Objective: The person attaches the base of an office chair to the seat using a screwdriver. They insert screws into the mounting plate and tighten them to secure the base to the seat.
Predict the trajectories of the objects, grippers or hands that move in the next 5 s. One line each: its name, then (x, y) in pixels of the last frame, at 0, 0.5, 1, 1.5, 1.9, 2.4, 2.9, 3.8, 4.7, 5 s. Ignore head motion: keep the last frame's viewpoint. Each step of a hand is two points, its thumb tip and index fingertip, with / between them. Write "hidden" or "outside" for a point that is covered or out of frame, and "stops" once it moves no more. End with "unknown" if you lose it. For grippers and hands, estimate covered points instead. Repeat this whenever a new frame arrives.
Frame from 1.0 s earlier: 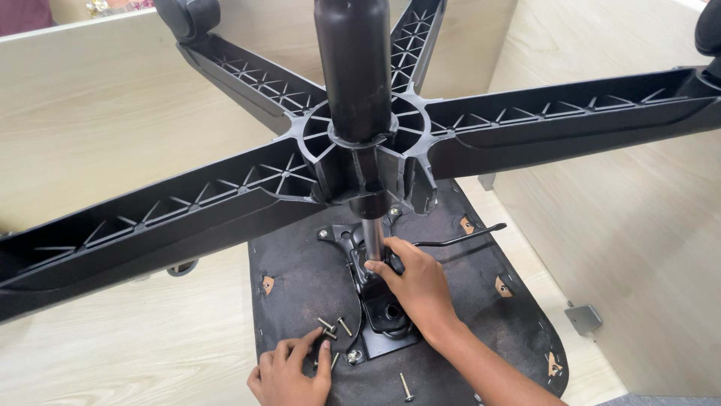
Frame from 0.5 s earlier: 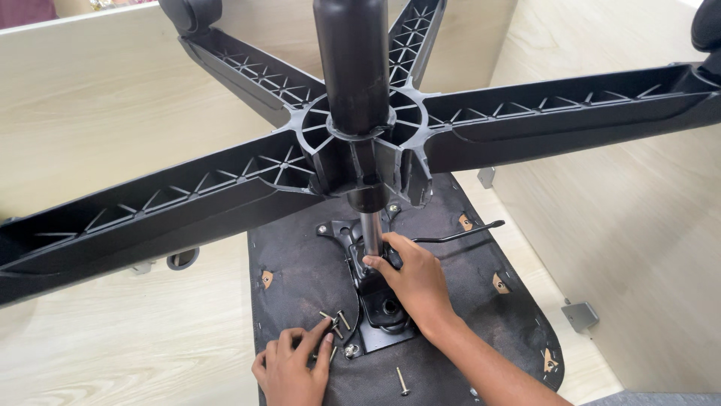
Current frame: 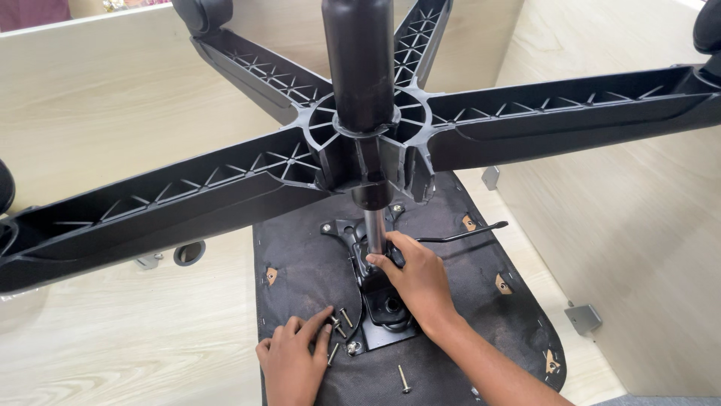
black-handled screwdriver: (394, 256) (395, 257) (394, 253) (393, 253) (393, 252) (380, 254) (279, 257) (278, 235) (274, 235) (269, 231)
silver screw: (333, 321) (284, 286) (261, 277) (262, 270) (267, 273) (264, 272) stops
left hand: (326, 331)/(324, 314) (281, 295)/(277, 284) (263, 278)/(264, 271) (269, 271)/(265, 267) (270, 274)/(269, 272) (268, 275)/(263, 277) (267, 280)/(263, 274) (268, 269)/(263, 266) stops
right hand: (367, 257)/(386, 242) (368, 257)/(386, 240) (367, 255)/(386, 241) (367, 255)/(384, 241) (367, 254)/(385, 240) (354, 245)/(374, 247) (273, 282)/(267, 250) (265, 230)/(285, 229) (255, 234)/(282, 251) (249, 232)/(272, 241)

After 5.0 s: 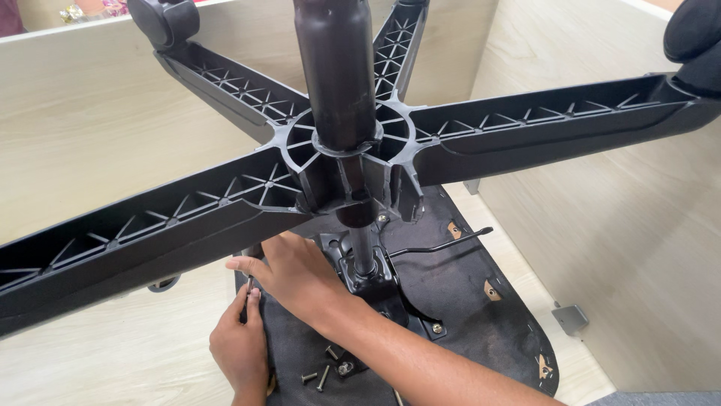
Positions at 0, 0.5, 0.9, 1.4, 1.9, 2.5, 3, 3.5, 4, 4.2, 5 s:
black-handled screwdriver: (254, 257) (247, 273) (241, 279) hidden hidden hidden (242, 266) (236, 276) (234, 270) (238, 270) (231, 279)
left hand: (254, 294)/(251, 291) (255, 295)/(247, 298) (256, 300)/(248, 298) (255, 299)/(246, 297) (255, 299)/(249, 299) (263, 299)/(249, 299) (265, 301)/(247, 300) (266, 303)/(243, 291) (274, 311)/(243, 294) stops
right hand: (232, 260)/(257, 267) (229, 260)/(230, 262) (217, 263)/(225, 262) (200, 262)/(215, 255) (228, 251)/(232, 256) (215, 250)/(228, 255) (216, 261)/(228, 261) (226, 255)/(237, 255) (234, 248)/(245, 250) (242, 248)/(256, 259) (221, 264)/(241, 272)

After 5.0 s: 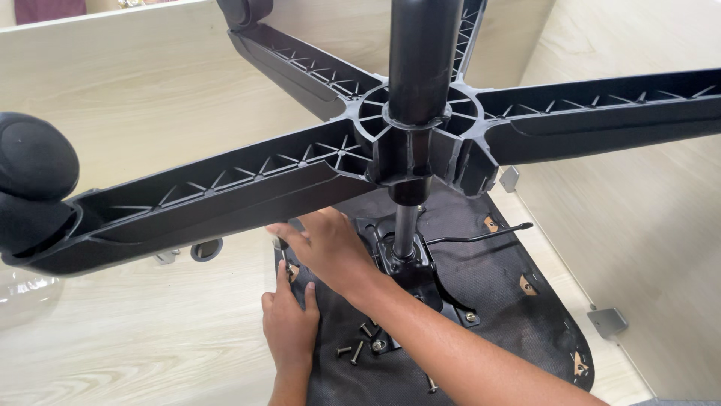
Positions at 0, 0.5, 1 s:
right hand: (274, 227)/(290, 237) (274, 228)/(282, 224) (263, 229)/(272, 231)

